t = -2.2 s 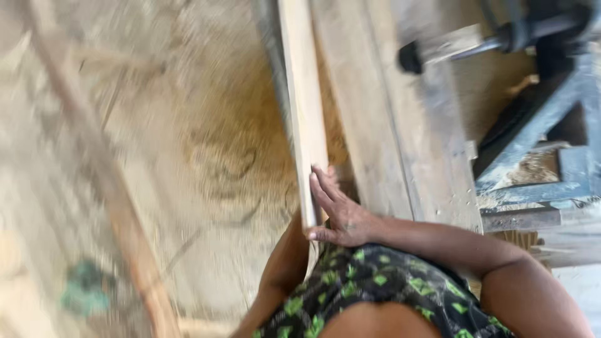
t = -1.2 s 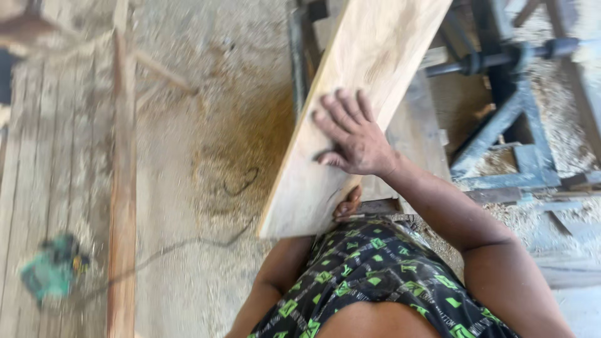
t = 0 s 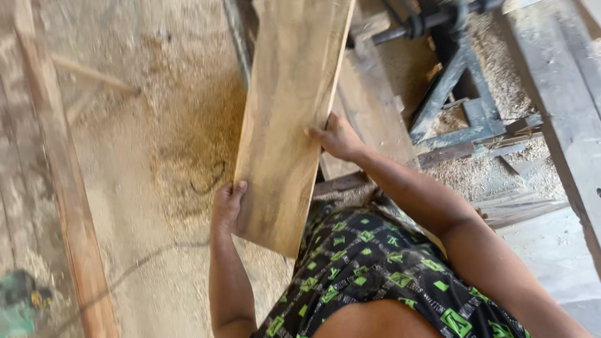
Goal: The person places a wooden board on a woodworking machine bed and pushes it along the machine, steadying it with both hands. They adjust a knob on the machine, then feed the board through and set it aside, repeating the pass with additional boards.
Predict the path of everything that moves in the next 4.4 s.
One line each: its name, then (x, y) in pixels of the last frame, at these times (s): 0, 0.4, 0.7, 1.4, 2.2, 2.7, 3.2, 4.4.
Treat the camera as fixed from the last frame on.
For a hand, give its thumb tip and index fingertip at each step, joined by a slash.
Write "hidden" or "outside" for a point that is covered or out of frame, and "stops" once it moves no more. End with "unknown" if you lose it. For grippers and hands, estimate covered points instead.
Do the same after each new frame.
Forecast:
light wooden board: (289, 117) (255, 182) (261, 187) (269, 179) (288, 210) (569, 182) (578, 236) hidden
left hand: (245, 182)/(246, 192) (238, 227)/(239, 236) (245, 212)/(245, 222) (264, 209)/(262, 214) (278, 282)/(281, 280) (407, 234)/(400, 226) (368, 182)/(359, 186) (365, 167)/(373, 162)
right hand: (309, 130)/(312, 128) (332, 302)/(303, 299) (288, 305)/(281, 330) outside (338, 284)/(338, 275) outside/(593, 245) (572, 239)/(590, 239) (388, 171)/(389, 156)

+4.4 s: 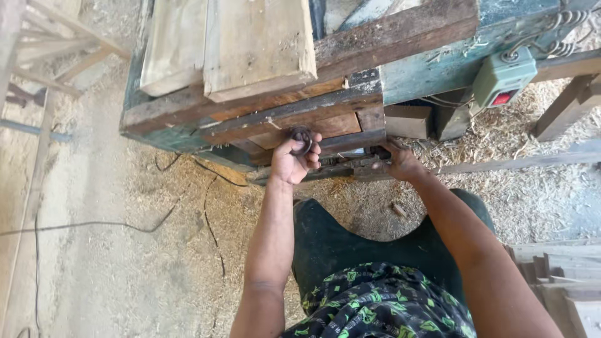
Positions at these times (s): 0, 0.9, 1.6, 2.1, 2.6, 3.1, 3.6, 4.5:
left hand: (303, 134)/(322, 128) (296, 135)/(313, 129) (295, 135)/(311, 128) (295, 135)/(311, 128) (294, 134)/(311, 127) (295, 133)/(312, 126) (295, 128)/(307, 119) (295, 131)/(306, 121)
right hand: (361, 156)/(367, 131) (361, 126)/(364, 136) (359, 127)/(372, 119) (360, 117)/(376, 119) (359, 120)/(374, 119) (364, 120)/(368, 119) (365, 120)/(365, 123) (364, 124)/(362, 126)

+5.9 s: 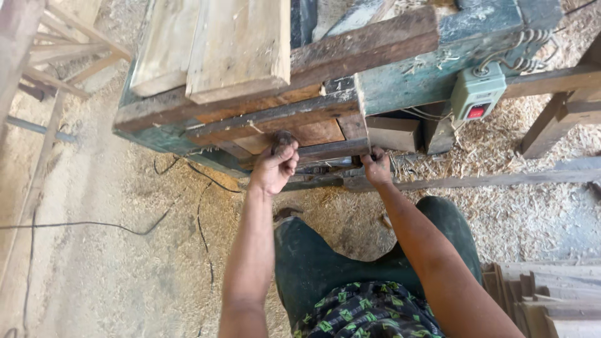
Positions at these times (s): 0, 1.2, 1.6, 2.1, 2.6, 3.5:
light wooden board: hidden outside outside (350, 111) (212, 129) outside
left hand: (291, 141)/(301, 138) (380, 129)/(369, 133) (342, 173)/(332, 168) (223, 124)/(279, 113) (182, 85)/(163, 67) outside

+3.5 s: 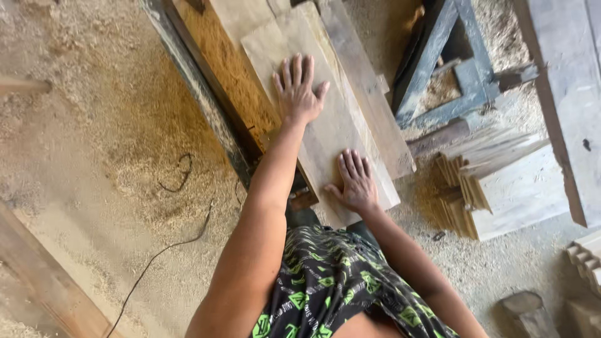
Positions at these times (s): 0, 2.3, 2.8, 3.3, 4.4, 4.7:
light wooden board: (321, 115) (270, 11) outside outside (123, 184) (162, 185)
right hand: (322, 185)/(341, 150) (261, 62)/(284, 28) (247, 35)/outside outside unknown

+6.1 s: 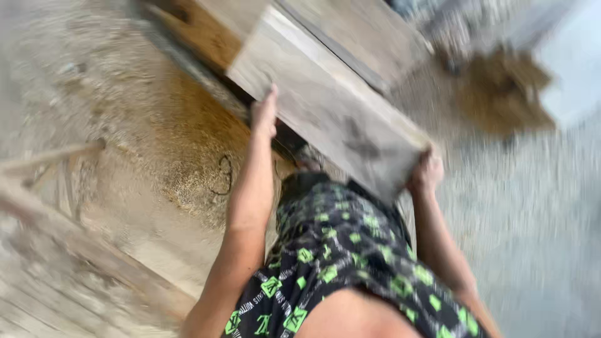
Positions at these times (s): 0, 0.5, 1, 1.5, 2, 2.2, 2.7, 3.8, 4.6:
light wooden board: (329, 108) (322, 107) (341, 99) (331, 64) (316, 48) (313, 45) (300, 23) outside outside
left hand: (276, 80)/(272, 95) (307, 70)/(279, 45) (326, 63)/(294, 36) (318, 20)/(288, 1) outside outside outside outside outside
right hand: (435, 135)/(426, 145) (395, 109)/(403, 100) (363, 94)/(362, 71) (365, 125)/(364, 96) (341, 106)/(345, 69) (339, 104)/(343, 68) (332, 103)/(336, 63) (281, 50)/(285, 12) (262, 38)/(264, 7)

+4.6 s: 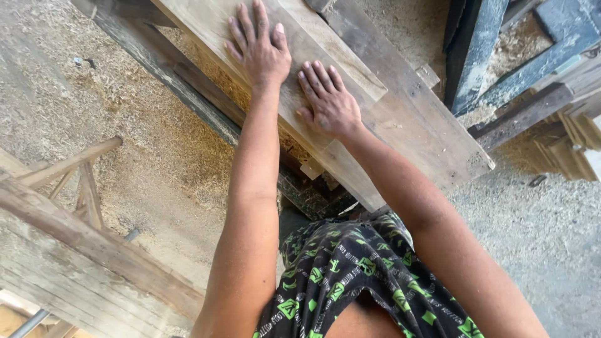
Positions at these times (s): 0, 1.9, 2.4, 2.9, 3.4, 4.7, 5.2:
light wooden board: (277, 47) (223, 5) (221, 119) (285, 292) (327, 198) (275, 104) (262, 93)
right hand: (299, 110)/(302, 72) (223, 70)/(227, 27) (294, 223)/(291, 188) (414, 322)/(406, 311) (386, 145)/(394, 120) (291, 90)/(294, 47) (275, 75)/(277, 30)

